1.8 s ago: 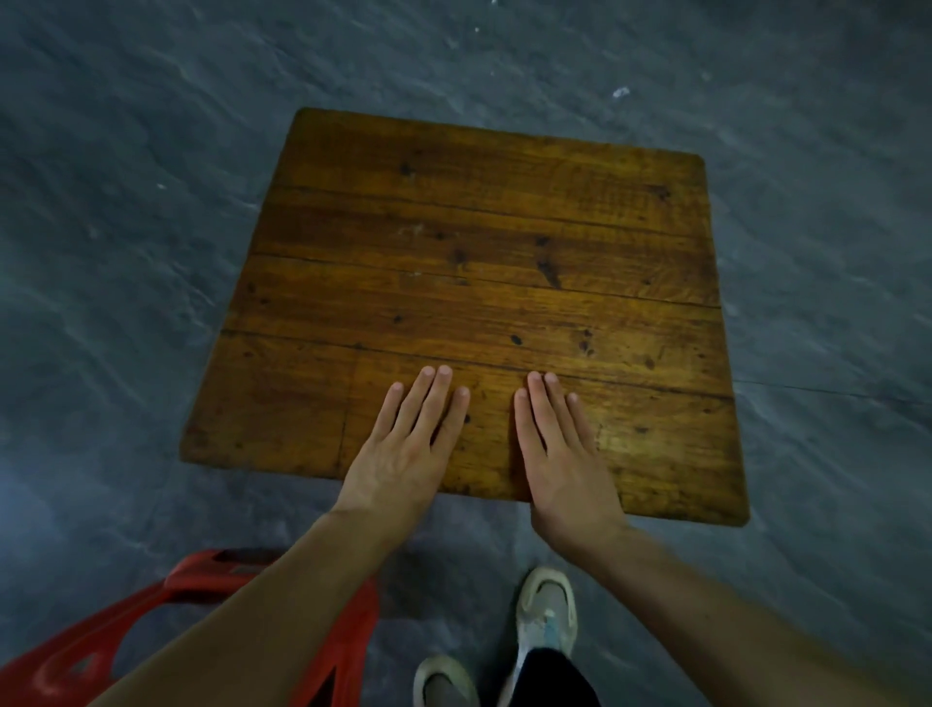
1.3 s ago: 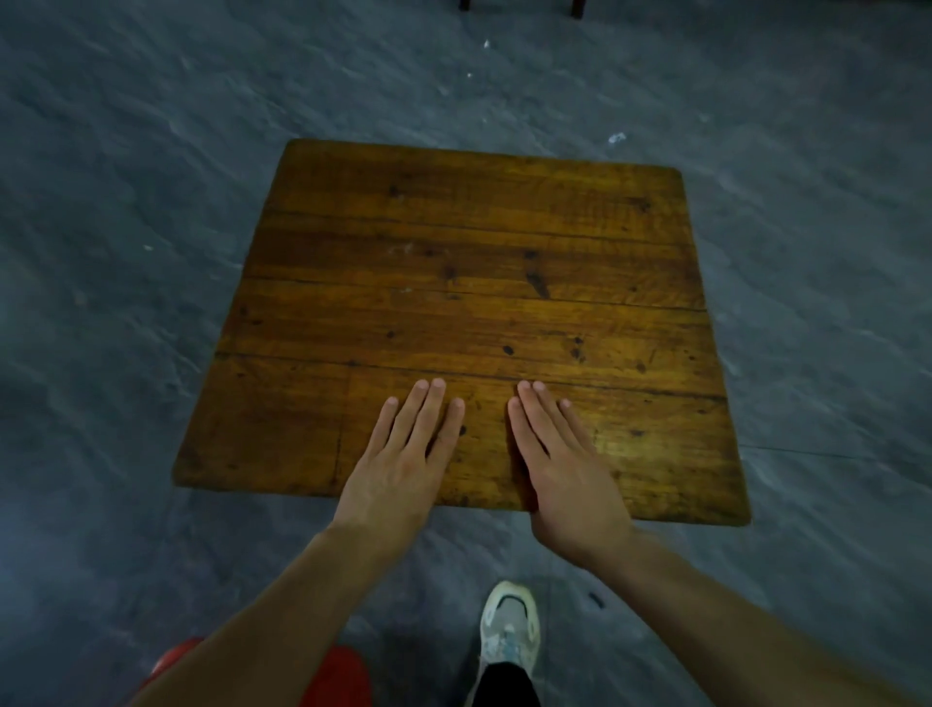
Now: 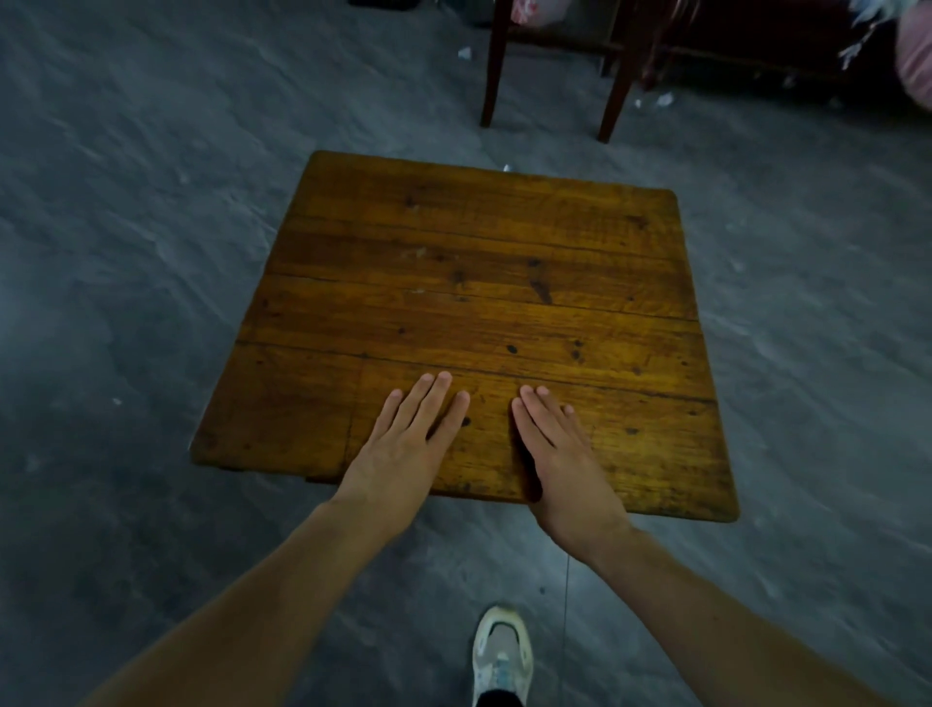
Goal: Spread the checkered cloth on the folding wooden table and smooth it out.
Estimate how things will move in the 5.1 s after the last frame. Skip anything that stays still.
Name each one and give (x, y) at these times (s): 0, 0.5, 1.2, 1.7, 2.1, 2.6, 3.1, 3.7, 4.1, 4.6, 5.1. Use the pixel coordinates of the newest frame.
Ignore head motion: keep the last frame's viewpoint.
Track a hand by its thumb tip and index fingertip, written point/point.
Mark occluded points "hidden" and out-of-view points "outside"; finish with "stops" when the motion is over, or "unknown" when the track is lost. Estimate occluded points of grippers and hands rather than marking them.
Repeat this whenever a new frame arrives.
folding wooden table: (481, 312) (475, 264) (470, 290) (482, 305) (482, 305) (482, 305) (482, 305) (482, 305) hidden hidden hidden
left hand: (410, 459)/(457, 380) (403, 391)/(448, 313) (393, 438)/(437, 356) (413, 353)/(379, 277) (322, 194)/(200, 19) unknown
right hand: (532, 479)/(518, 389) (519, 410)/(504, 327) (503, 461)/(496, 370) (482, 345)/(521, 285) (395, 125)/(452, 8) unknown

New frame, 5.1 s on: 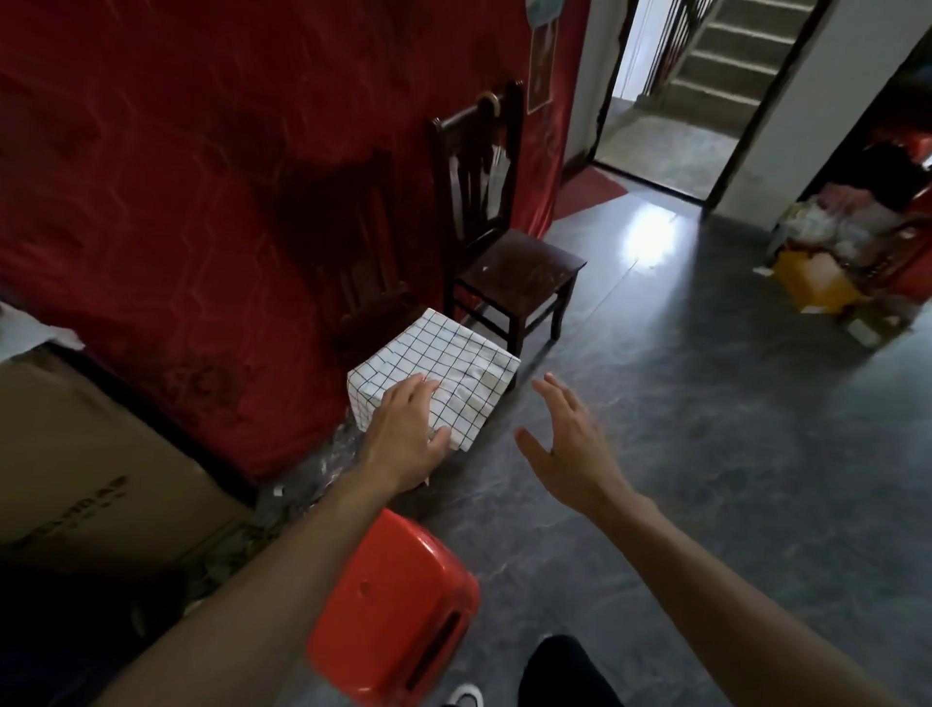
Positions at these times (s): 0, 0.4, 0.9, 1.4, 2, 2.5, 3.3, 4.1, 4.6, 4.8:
white checkered cloth: (440, 373) (440, 373) (440, 373) (440, 373) (440, 373) (440, 373) (439, 368) (446, 314) (450, 275) (444, 260)
left hand: (448, 427)/(433, 378) (462, 345)/(444, 317) (428, 318)/(410, 297) (391, 350)/(380, 335) (385, 406)/(390, 381) (382, 409)/(393, 386) (397, 359)/(403, 358) (418, 236)/(426, 249) (406, 160)/(412, 151) (379, 139)/(389, 128)
right hand: (515, 430)/(533, 375) (526, 323)/(531, 286) (498, 293)/(495, 267) (441, 321)/(439, 300) (410, 390)/(411, 374) (405, 416)/(412, 392) (413, 386)/(415, 362) (477, 242)/(469, 238) (470, 152)/(462, 151) (450, 126)/(443, 124)

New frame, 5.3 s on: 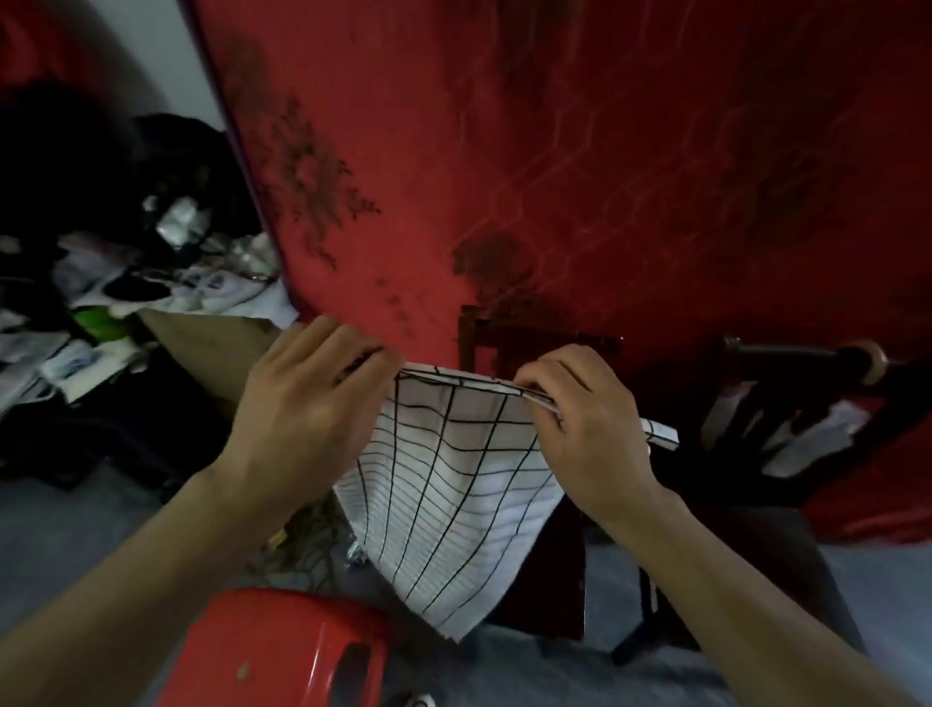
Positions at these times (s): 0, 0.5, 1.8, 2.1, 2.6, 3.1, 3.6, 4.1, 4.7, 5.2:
white checkered cloth: (451, 488) (388, 686) hidden hidden hidden hidden hidden hidden hidden hidden
left hand: (371, 358)/(382, 359) (113, 657)/(148, 625) unknown
right hand: (530, 389)/(522, 378) (397, 476)/(395, 465) unknown

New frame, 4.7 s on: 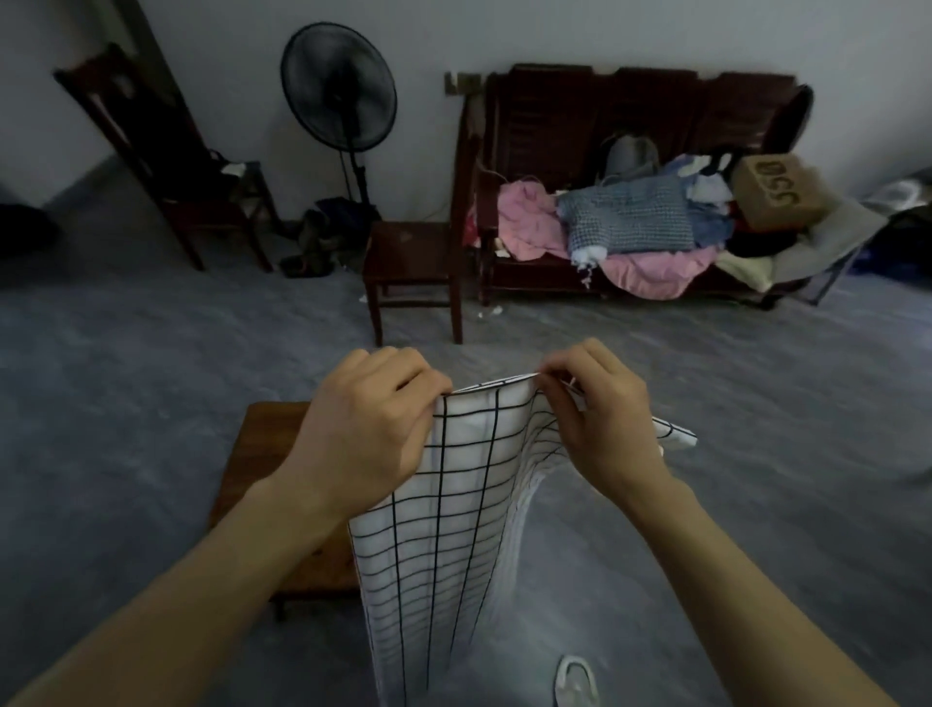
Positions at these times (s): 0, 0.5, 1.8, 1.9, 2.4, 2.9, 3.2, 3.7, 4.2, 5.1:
white checkered cloth: (444, 518) (547, 330) (503, 231) (502, 235) (507, 257) (516, 272) (528, 267) (545, 262) (551, 271) (545, 286)
left hand: (432, 397)/(445, 389) (492, 259)/(502, 252) (450, 213)/(450, 201) (450, 214)/(449, 202) (449, 220)/(446, 214) (448, 228)/(452, 222) (453, 215)/(451, 217) (461, 202)/(454, 190) (471, 205)/(466, 220) (479, 265)/(468, 236)
right hand: (548, 373)/(549, 378) (568, 228)/(567, 229) (457, 178)/(458, 187) (452, 187)/(451, 190) (446, 206)/(440, 207) (465, 240)/(461, 234) (459, 236)/(449, 237) (474, 232)/(476, 228) (472, 232)/(477, 229) (477, 249)/(479, 247)

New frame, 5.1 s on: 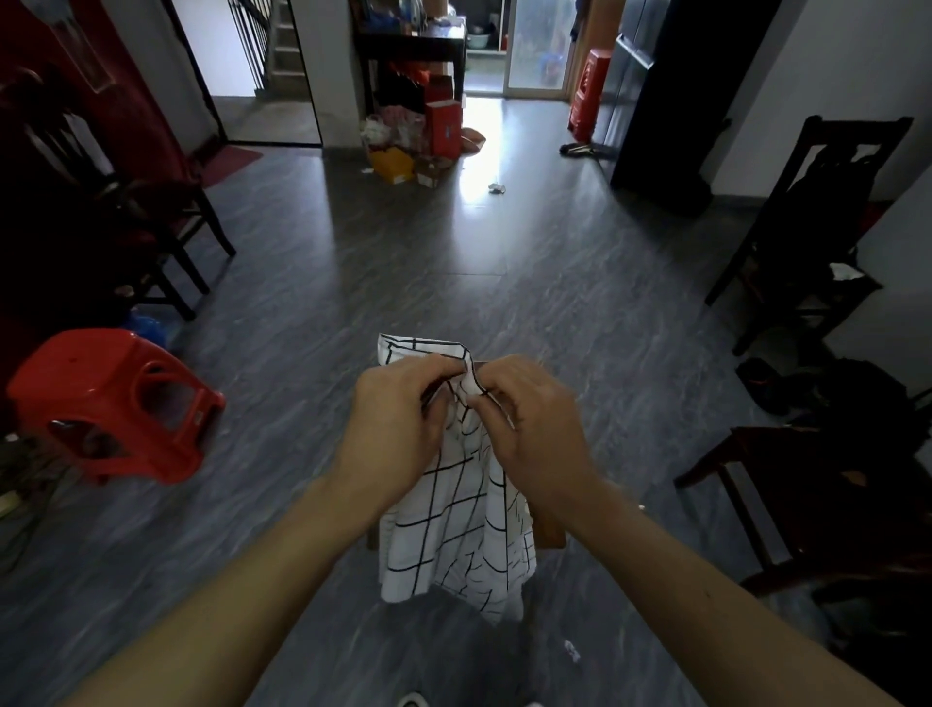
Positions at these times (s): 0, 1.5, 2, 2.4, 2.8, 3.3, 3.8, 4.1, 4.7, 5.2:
white checkered cloth: (454, 496) (204, 457) (232, 416) (229, 367) (222, 321) (302, 267) (406, 254) (454, 255) (478, 272) (464, 298)
left hand: (444, 390)/(467, 364) outside (54, 345)/(61, 336) (63, 291)/(71, 285) (89, 247)/(94, 241) (198, 196)/(199, 195) (330, 187)/(333, 186) (389, 181)/(393, 182) (400, 204)/(412, 202) (382, 241)/(395, 235)
right hand: (474, 389)/(475, 390) (282, 318)/(291, 326) (291, 255)/(294, 263) (257, 220)/(254, 225) (258, 182)/(254, 186) (340, 148)/(336, 148) (467, 160)/(464, 158) (525, 164)/(524, 161) (547, 185)/(548, 184) (533, 243)/(537, 243)

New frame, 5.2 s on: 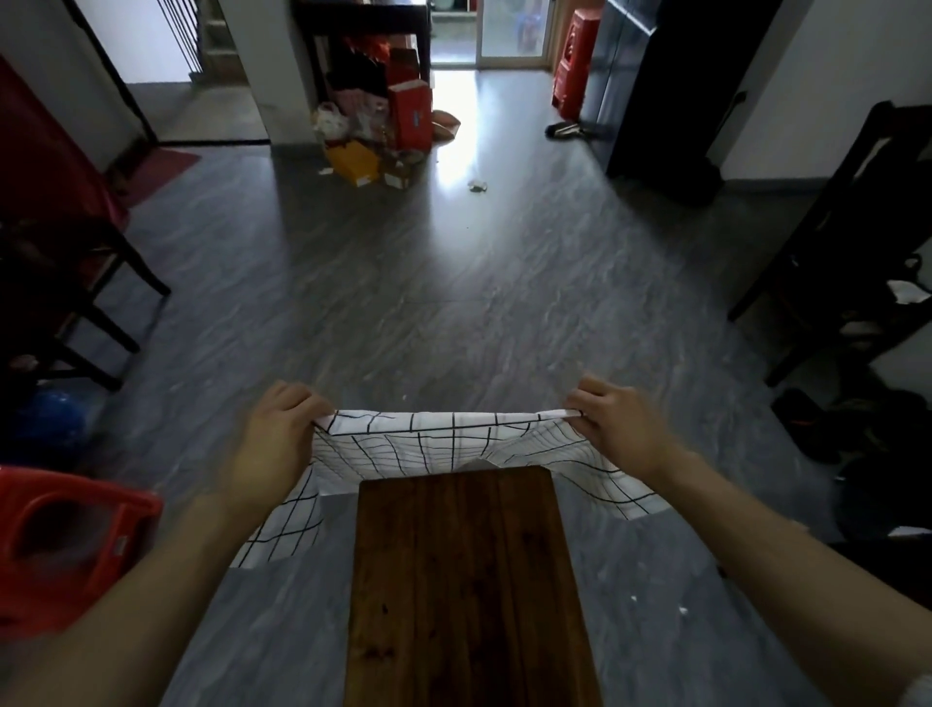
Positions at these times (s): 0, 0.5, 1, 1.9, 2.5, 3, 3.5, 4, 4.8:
white checkered cloth: (451, 442) (464, 523) (476, 592) (467, 646) (470, 637) (469, 629) (469, 629) (469, 629) (469, 645)
left hand: (303, 430)/(325, 421) (296, 597)/(315, 594) outside outside outside outside outside outside outside
right hand: (566, 415)/(573, 414) (599, 584)/(600, 586) outside outside outside outside outside outside outside

